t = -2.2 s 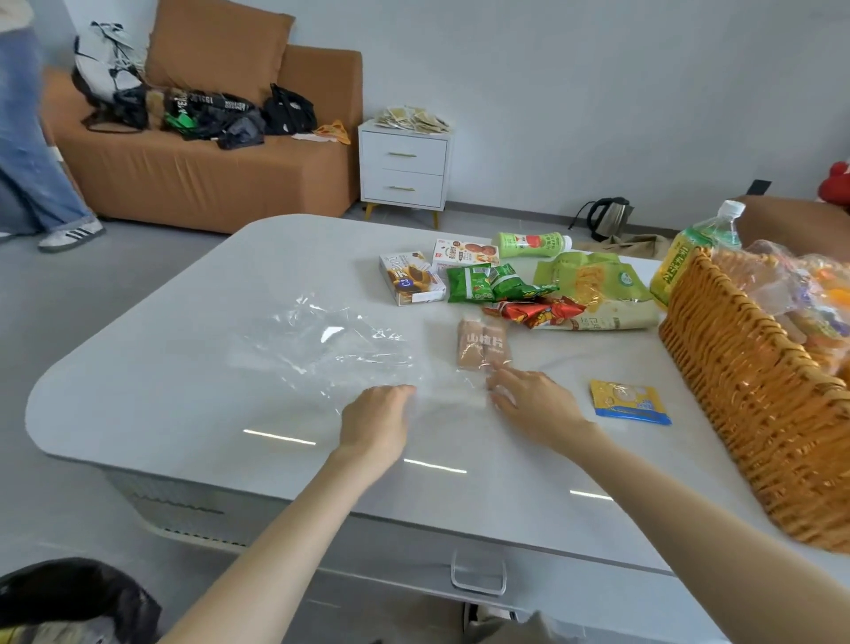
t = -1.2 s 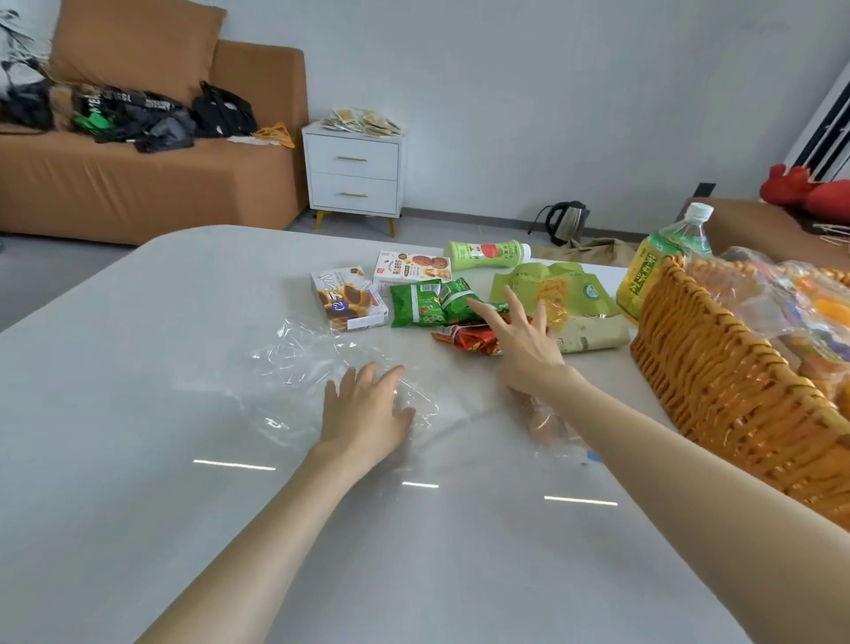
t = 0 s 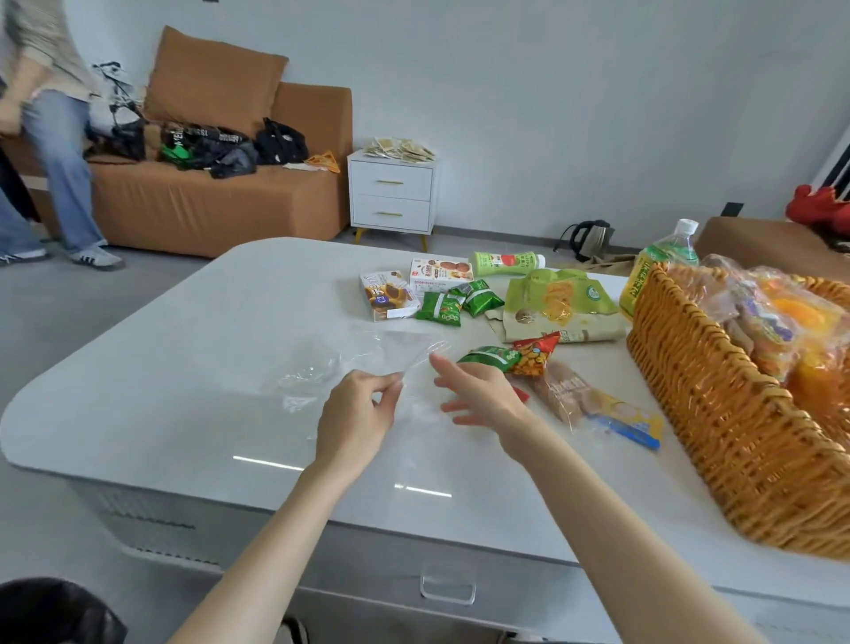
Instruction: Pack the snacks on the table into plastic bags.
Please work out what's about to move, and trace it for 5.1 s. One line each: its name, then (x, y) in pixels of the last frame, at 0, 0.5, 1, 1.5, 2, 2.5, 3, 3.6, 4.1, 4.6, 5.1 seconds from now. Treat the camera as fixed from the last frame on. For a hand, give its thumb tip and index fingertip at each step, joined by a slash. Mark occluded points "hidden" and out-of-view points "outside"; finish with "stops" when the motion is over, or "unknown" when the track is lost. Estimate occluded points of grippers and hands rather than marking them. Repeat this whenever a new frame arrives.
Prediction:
clear plastic bag: (352, 372) (392, 381) (434, 359) (469, 426) (483, 413) (454, 397) (459, 401) (466, 402) (459, 430) (456, 432) (423, 434)
left hand: (397, 378)/(407, 372) (507, 436)/(432, 357) (340, 314)/(395, 341) (394, 377)/(393, 405) (413, 381)/(418, 385) (367, 363)/(375, 365) (379, 343)/(396, 365) (391, 353)/(407, 351) (422, 370)/(434, 370) (410, 361)/(407, 360) (352, 351)/(332, 343)
right hand: (433, 356)/(433, 373) (465, 391)/(473, 389) (512, 350)/(503, 350) (542, 433)/(557, 423) (524, 397)/(505, 410) (500, 409)/(486, 409) (506, 410)/(495, 415) (502, 420)/(468, 405) (453, 437)/(443, 401) (472, 436)/(466, 382) (540, 369)/(492, 404)

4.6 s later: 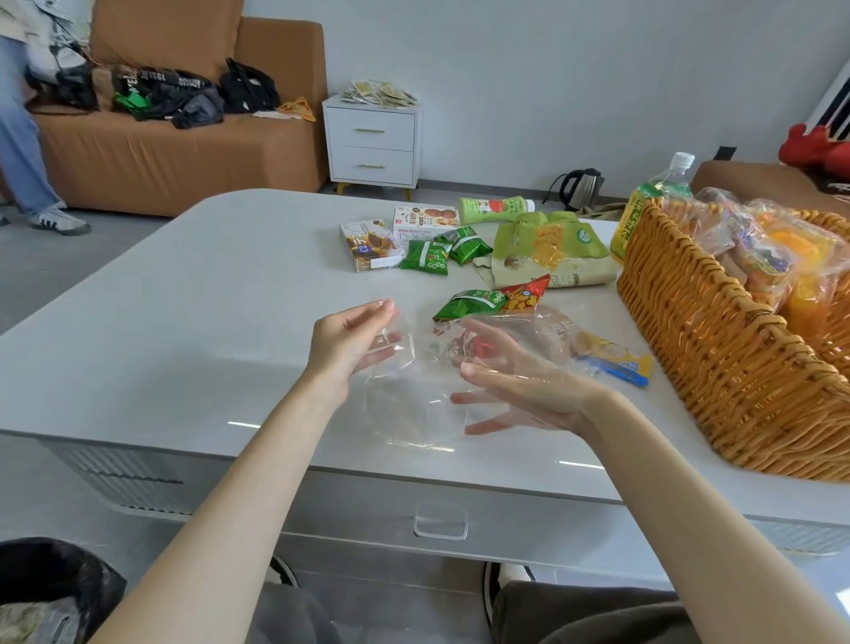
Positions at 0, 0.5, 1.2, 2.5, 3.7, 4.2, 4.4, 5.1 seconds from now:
clear plastic bag: (445, 374) (411, 381) (365, 358) (330, 321) (446, 348) (449, 352) (441, 349) (379, 342)
red snack packet: (475, 345) (475, 345) (465, 337) (442, 335) (418, 316) (407, 374) (396, 369) (338, 372)
green snack packet: (471, 304) (471, 304) (471, 304) (471, 304) (471, 304) (471, 304) (471, 304) (447, 307)
left hand: (394, 304)/(392, 304) (332, 297)/(311, 291) (353, 326)/(365, 302) (417, 300)/(408, 279) (394, 290)/(417, 321) (394, 298)/(413, 306) (375, 288)/(398, 297) (301, 293)/(322, 305)
right hand: (461, 374)/(454, 324) (530, 306)/(481, 346) (471, 348)/(481, 321) (456, 333)/(450, 340) (442, 330)/(463, 333) (445, 377)/(464, 375) (440, 375)/(439, 375) (487, 324)/(466, 290)

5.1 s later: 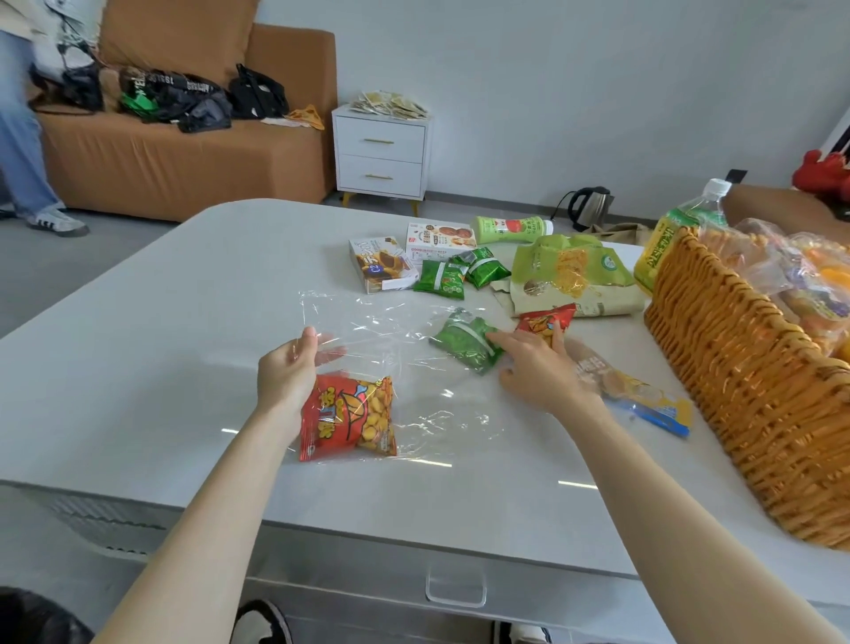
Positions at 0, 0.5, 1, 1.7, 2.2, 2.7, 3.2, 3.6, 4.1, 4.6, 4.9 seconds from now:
clear plastic bag: (392, 378) (377, 382) (381, 379) (429, 390) (480, 400) (482, 403) (459, 391) (446, 401) (423, 396) (428, 383) (428, 376)
red snack packet: (348, 417) (318, 420) (320, 420) (378, 420) (448, 425) (443, 459) (424, 453) (394, 465) (365, 448) (377, 439) (382, 440)
red snack packet: (546, 323) (546, 323) (546, 323) (546, 323) (546, 323) (546, 323) (546, 323) (546, 323) (516, 329) (564, 327) (619, 348)
green snack packet: (467, 340) (457, 338) (476, 349) (565, 379) (477, 360) (445, 407) (419, 400) (408, 411) (377, 393) (385, 389) (385, 388)
left hand: (308, 322)/(331, 336) (286, 324)/(311, 337) (288, 324)/(315, 337) (352, 318)/(381, 329) (411, 326)/(441, 323) (418, 326)/(452, 323) (401, 329)/(419, 339) (390, 334)/(399, 350) (352, 330)/(362, 340) (352, 317)/(371, 329) (341, 317)/(368, 327)
right hand: (510, 359)/(486, 320) (453, 369)/(465, 323) (484, 343)/(483, 336) (570, 353)/(569, 373) (508, 363)/(490, 345) (464, 403)/(462, 404) (475, 402)/(460, 385) (465, 418)/(443, 406) (533, 328)/(547, 323) (569, 325)/(575, 304) (635, 328)/(645, 314)

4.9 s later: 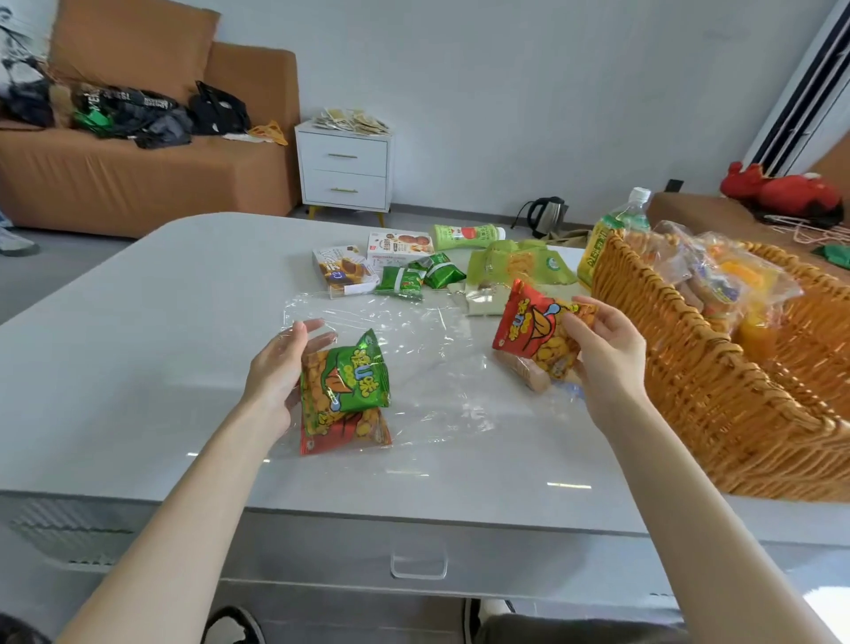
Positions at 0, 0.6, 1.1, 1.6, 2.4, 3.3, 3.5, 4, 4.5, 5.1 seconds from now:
clear plastic bag: (392, 374) (439, 392) (446, 398) (440, 402) (429, 412) (397, 422) stops
red snack packet: (345, 430) (390, 438) (422, 447) (397, 463) (358, 457) stops
red snack packet: (542, 329) (484, 356) (433, 367) (401, 381) (337, 387) (347, 385) stops
green snack packet: (345, 380) (392, 387) (419, 419) (396, 435) (338, 424) stops
green snack packet: (401, 281) (401, 281) (401, 281) (401, 281) (401, 281) (401, 281) (412, 280) (414, 294) (405, 277) (450, 376)
green snack packet: (440, 270) (440, 270) (440, 270) (440, 270) (440, 270) (440, 270) (437, 267) (429, 274) (470, 251) (558, 403)
left hand: (303, 316)/(328, 324) (362, 314)/(388, 318) (386, 318)/(417, 327) (375, 327)/(393, 331) (430, 359)/(423, 357) (410, 288)/(405, 265) (417, 296)/(412, 257) (407, 296)/(411, 278) (400, 263)/(399, 262) (420, 347)/(428, 348)
right hand: (562, 315)/(570, 302) (502, 346)/(491, 345) (458, 351)/(442, 359) (431, 380)/(417, 381) (488, 379)/(481, 371) (458, 288)/(456, 271) (450, 284)/(447, 259) (432, 284)/(430, 261) (482, 239)/(484, 249) (552, 369)/(553, 384)

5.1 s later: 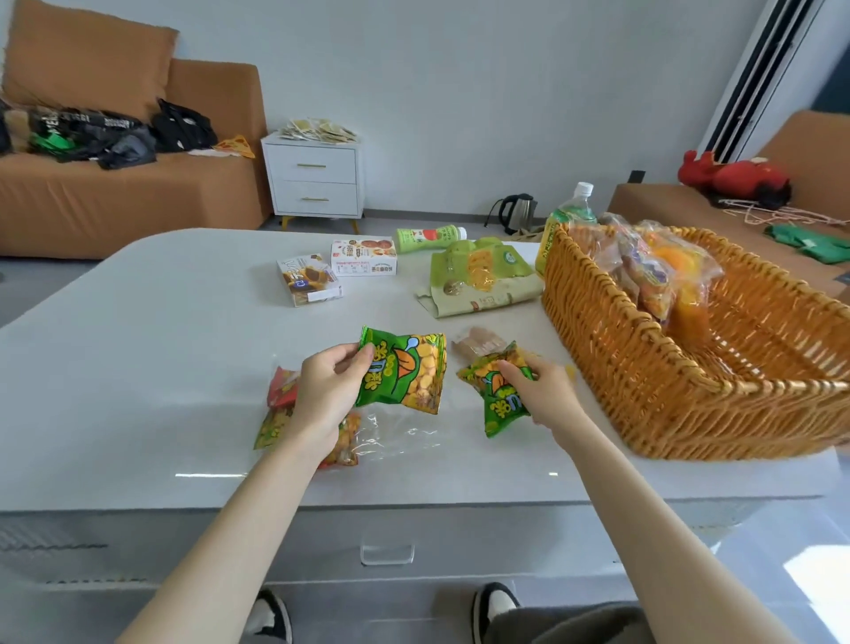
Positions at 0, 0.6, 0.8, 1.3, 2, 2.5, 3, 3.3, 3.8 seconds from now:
clear plastic bag: (365, 422) (365, 422) (365, 422) (365, 422) (365, 413) (380, 412) (383, 408) stops
red snack packet: (341, 449) (341, 449) (341, 449) (341, 449) (320, 455) (338, 456) stops
red snack packet: (283, 388) (283, 388) (283, 388) (283, 388) (316, 385) (320, 381) (312, 380) (307, 380) (298, 379)
green snack packet: (274, 426) (274, 426) (274, 426) (274, 426) (314, 424) (335, 424) (360, 419) stops
green snack packet: (401, 370) (465, 375) (508, 365) (442, 381) (372, 378) (369, 380) (386, 382) stops
green snack packet: (499, 388) (506, 409) (510, 419) (510, 419) (510, 419) (510, 419) (510, 419) (513, 425) (502, 382)
left hand: (370, 345)/(378, 345) (430, 355)/(439, 354) (417, 339)/(420, 320) (290, 347)/(290, 332) (302, 361)/(289, 360) (318, 357)/(293, 352) (370, 358)/(355, 330) (382, 370)/(377, 352) (376, 371)/(375, 358)
right hand: (499, 358)/(502, 371) (467, 366)/(458, 371) (505, 354)/(503, 360) (443, 372)/(460, 380) (395, 382)/(397, 384) (389, 384)/(405, 391) (443, 371)/(433, 372) (496, 401)/(526, 393) (479, 366)/(527, 358)

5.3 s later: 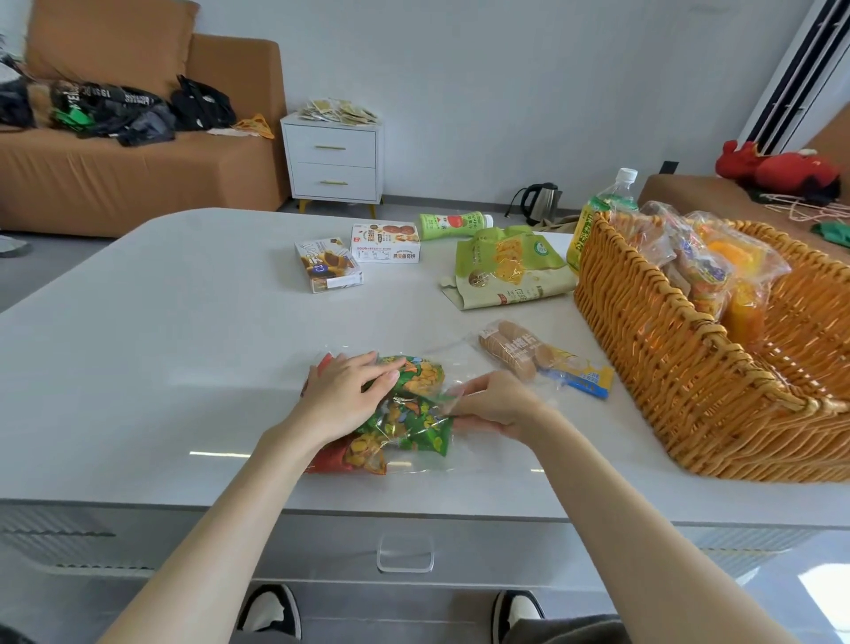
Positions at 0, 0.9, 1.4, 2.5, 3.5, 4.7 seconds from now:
clear plastic bag: (405, 412) (397, 415) (395, 426) (388, 401) (393, 405) (394, 398)
red snack packet: (348, 457) (348, 457) (286, 435) (332, 366) (337, 381) (339, 378)
red snack packet: (320, 370) (320, 370) (334, 365) (413, 342) (423, 356) (424, 353)
green snack packet: (380, 416) (380, 416) (296, 398) (366, 354) (372, 367) (372, 364)
green snack packet: (414, 377) (414, 377) (410, 384) (427, 393) (432, 406) (433, 404)
green snack packet: (412, 425) (404, 440) (410, 439) (375, 414) (375, 429) (380, 422)
left hand: (393, 368)/(406, 357) (410, 374)/(410, 349) (439, 475)/(421, 383) (330, 511)/(356, 460) (317, 436)/(333, 447) (303, 511)/(370, 447)
right hand: (445, 414)/(450, 406) (480, 405)/(474, 398) (474, 386)/(465, 386) (477, 460)/(443, 440) (482, 421)/(467, 442) (466, 481)/(417, 440)

